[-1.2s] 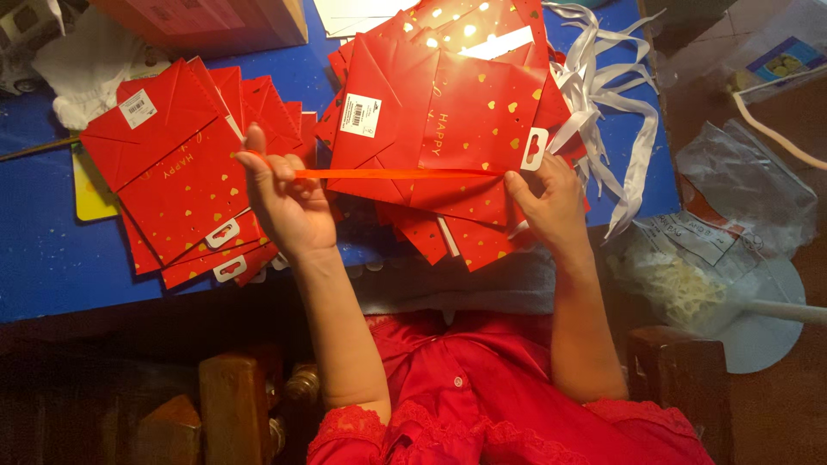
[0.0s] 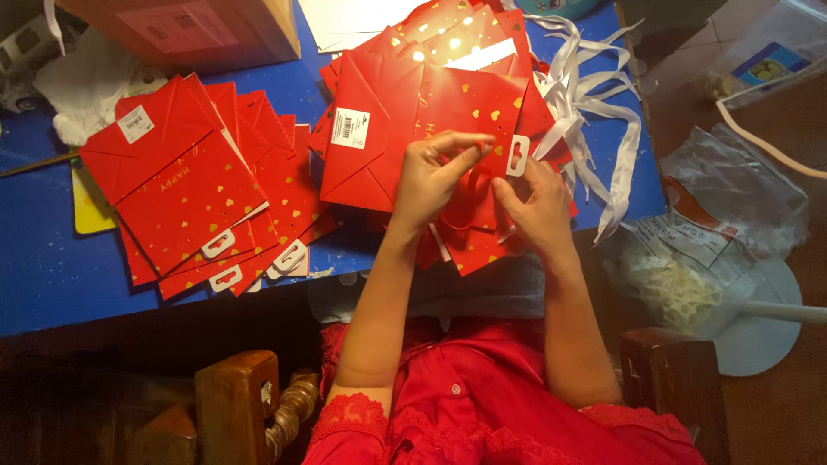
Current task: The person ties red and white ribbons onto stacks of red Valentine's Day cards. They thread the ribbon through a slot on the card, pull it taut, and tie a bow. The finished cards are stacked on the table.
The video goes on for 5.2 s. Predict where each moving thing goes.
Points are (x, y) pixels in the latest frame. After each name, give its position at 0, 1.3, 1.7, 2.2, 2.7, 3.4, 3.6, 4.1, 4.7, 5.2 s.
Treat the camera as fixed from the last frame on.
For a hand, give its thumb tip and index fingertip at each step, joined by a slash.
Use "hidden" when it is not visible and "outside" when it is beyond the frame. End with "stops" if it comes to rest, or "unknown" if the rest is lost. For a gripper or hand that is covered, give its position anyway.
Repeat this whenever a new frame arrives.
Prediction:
red gift bag with gold hearts: (426, 137) (424, 149) (421, 150) stops
red ribbon: (470, 191) (463, 194) (463, 195) (461, 202) (459, 196) (461, 195) (458, 195) (457, 190) (464, 199) (459, 170)
left hand: (482, 151)/(492, 140) (475, 146)/(478, 142) (467, 147)/(467, 148) (469, 152)/(466, 149) (457, 150)/(459, 141) (471, 139)/(471, 132) (474, 141)/(472, 137) (477, 135)/(467, 137) (478, 135)/(470, 138) (465, 140)/(465, 129)
right hand: (495, 183)/(504, 169) (490, 189)/(497, 169) (491, 190)/(504, 161) (497, 190)/(503, 163) (493, 140)/(492, 114) (496, 141)/(489, 132) (495, 145)/(492, 123) (486, 156)/(483, 133) (497, 141)/(491, 127) (544, 121)/(536, 119)

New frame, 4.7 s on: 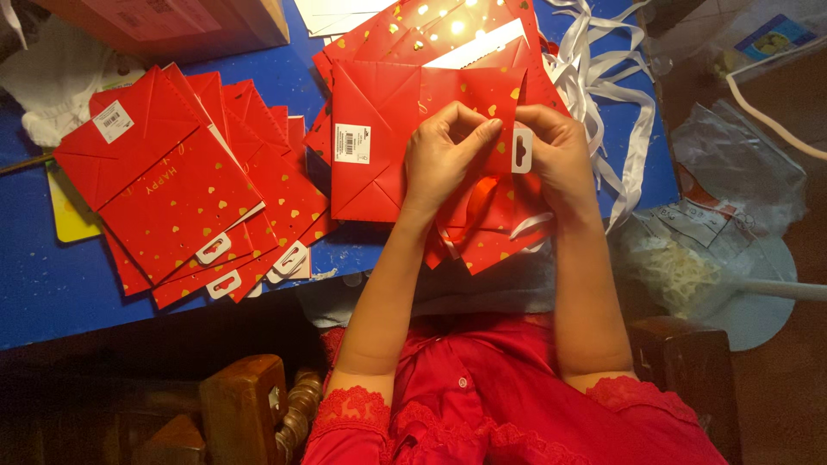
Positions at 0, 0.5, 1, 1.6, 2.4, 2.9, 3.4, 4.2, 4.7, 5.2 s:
red ribbon: (479, 191) (474, 161) (470, 152) (468, 147) (467, 142) (464, 137) (483, 140) (487, 132) (494, 128) (548, 111)
left hand: (495, 124)/(486, 127) (481, 129)/(480, 117) (466, 119)/(471, 112) (461, 117)/(467, 111) (454, 117)/(459, 108) (444, 113)/(450, 102) (476, 130)/(462, 94) (483, 138)/(476, 109) (489, 140)/(476, 108) (524, 178)/(497, 111)
right hand: (513, 129)/(506, 114) (563, 106)/(555, 105) (520, 119)/(518, 110) (514, 136)/(509, 109) (517, 129)/(507, 114) (520, 124)/(518, 119) (547, 108)/(545, 111) (552, 108)/(553, 110) (536, 108)/(534, 104) (583, 106)/(579, 93)

